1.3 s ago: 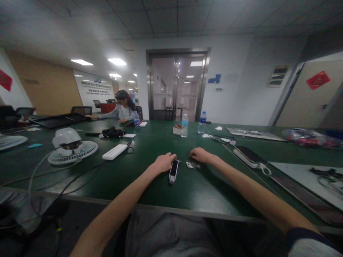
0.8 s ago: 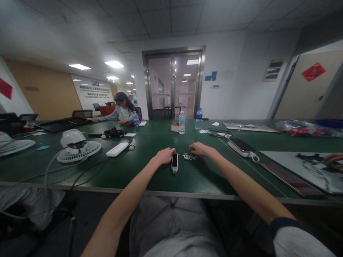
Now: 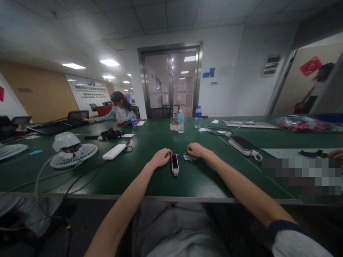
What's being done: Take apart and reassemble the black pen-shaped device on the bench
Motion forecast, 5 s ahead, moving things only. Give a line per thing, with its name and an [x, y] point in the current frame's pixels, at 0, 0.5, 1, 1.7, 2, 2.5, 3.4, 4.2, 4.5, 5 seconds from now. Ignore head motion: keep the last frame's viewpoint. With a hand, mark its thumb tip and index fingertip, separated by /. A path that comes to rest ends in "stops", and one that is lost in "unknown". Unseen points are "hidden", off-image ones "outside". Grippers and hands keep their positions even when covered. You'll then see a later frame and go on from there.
left hand: [170, 156]/[172, 155] [168, 155]/[171, 155] [168, 156]/[171, 155] [168, 156]/[171, 155] [168, 156]/[171, 155] [168, 156]/[170, 155] [177, 155]/[178, 150] [179, 154]/[179, 153] stops
right hand: [189, 152]/[189, 153] [189, 152]/[188, 154] [190, 155]/[187, 156] [190, 152]/[189, 153] [191, 154]/[190, 156] [193, 156]/[189, 156] [182, 150]/[181, 151] [179, 153]/[178, 155] [178, 153]/[179, 155] [181, 151]/[180, 151]

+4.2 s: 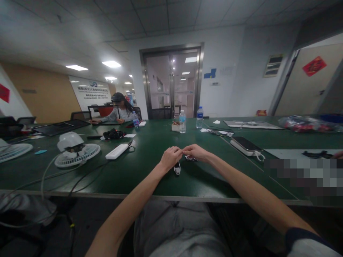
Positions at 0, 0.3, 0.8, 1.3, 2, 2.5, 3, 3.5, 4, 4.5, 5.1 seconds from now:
right hand: [181, 153]/[181, 154] [180, 152]/[181, 155] [184, 150]/[182, 151] [201, 158]/[200, 158] [179, 152]/[179, 153] [177, 152]/[177, 154] [181, 152]/[178, 152] [200, 158]/[200, 158] [199, 157]/[199, 157] [180, 153]/[180, 153] [181, 153]/[180, 152]

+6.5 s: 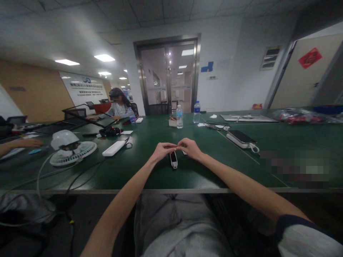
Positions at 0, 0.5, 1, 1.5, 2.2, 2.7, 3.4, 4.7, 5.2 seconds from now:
right hand: [176, 148]/[178, 148] [184, 143]/[185, 144] [194, 151]/[191, 150] [197, 149]/[196, 149] [189, 153]/[188, 151] [196, 143]/[195, 141] [188, 146]/[192, 147] [191, 147]/[191, 147] [188, 148]/[189, 149]

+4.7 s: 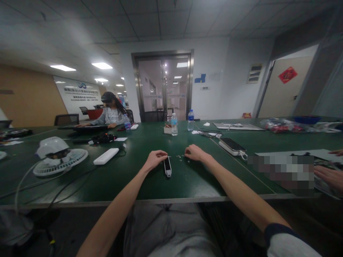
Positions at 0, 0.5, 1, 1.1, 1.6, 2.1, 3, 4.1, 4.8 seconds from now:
small thin silver metal strip: [179, 156] [179, 156] [179, 156] [179, 156] [170, 155] stops
right hand: [186, 154]/[186, 154] [184, 156]/[184, 156] [184, 157]/[185, 158] [182, 156]/[182, 155] [171, 158]/[170, 156] [174, 154]/[172, 152] [172, 155]/[171, 156] stops

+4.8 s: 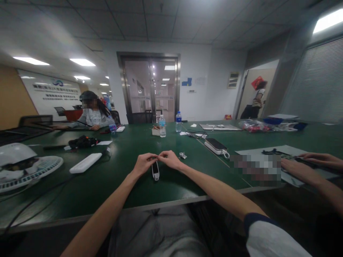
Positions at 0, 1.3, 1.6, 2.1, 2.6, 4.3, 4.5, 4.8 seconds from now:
left hand: [157, 159]/[158, 157] [158, 158]/[159, 156] [159, 158]/[159, 156] [159, 158]/[159, 156] [158, 159]/[159, 157] [158, 158]/[159, 155] [157, 157]/[157, 149] [158, 158]/[159, 152]

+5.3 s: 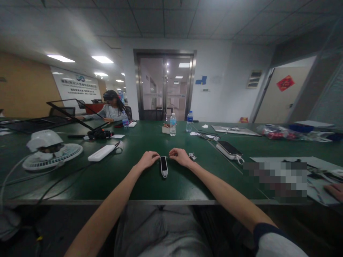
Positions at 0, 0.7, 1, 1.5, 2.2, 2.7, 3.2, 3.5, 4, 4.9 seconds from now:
left hand: [159, 156]/[160, 158] [159, 158]/[161, 159] [160, 159]/[162, 159] [161, 158]/[162, 158] [161, 157]/[162, 157] [160, 158]/[161, 157] [161, 158]/[162, 157] [161, 158]/[162, 158] [161, 158]/[162, 158] [165, 156]/[165, 152]
right hand: [170, 157]/[169, 155] [169, 158]/[168, 156] [167, 158]/[166, 157] [184, 149]/[182, 147] [189, 161]/[187, 160] [185, 156]/[187, 157] [179, 153]/[180, 154] [180, 154]/[180, 155] [180, 155]/[180, 155] [174, 152]/[173, 154]

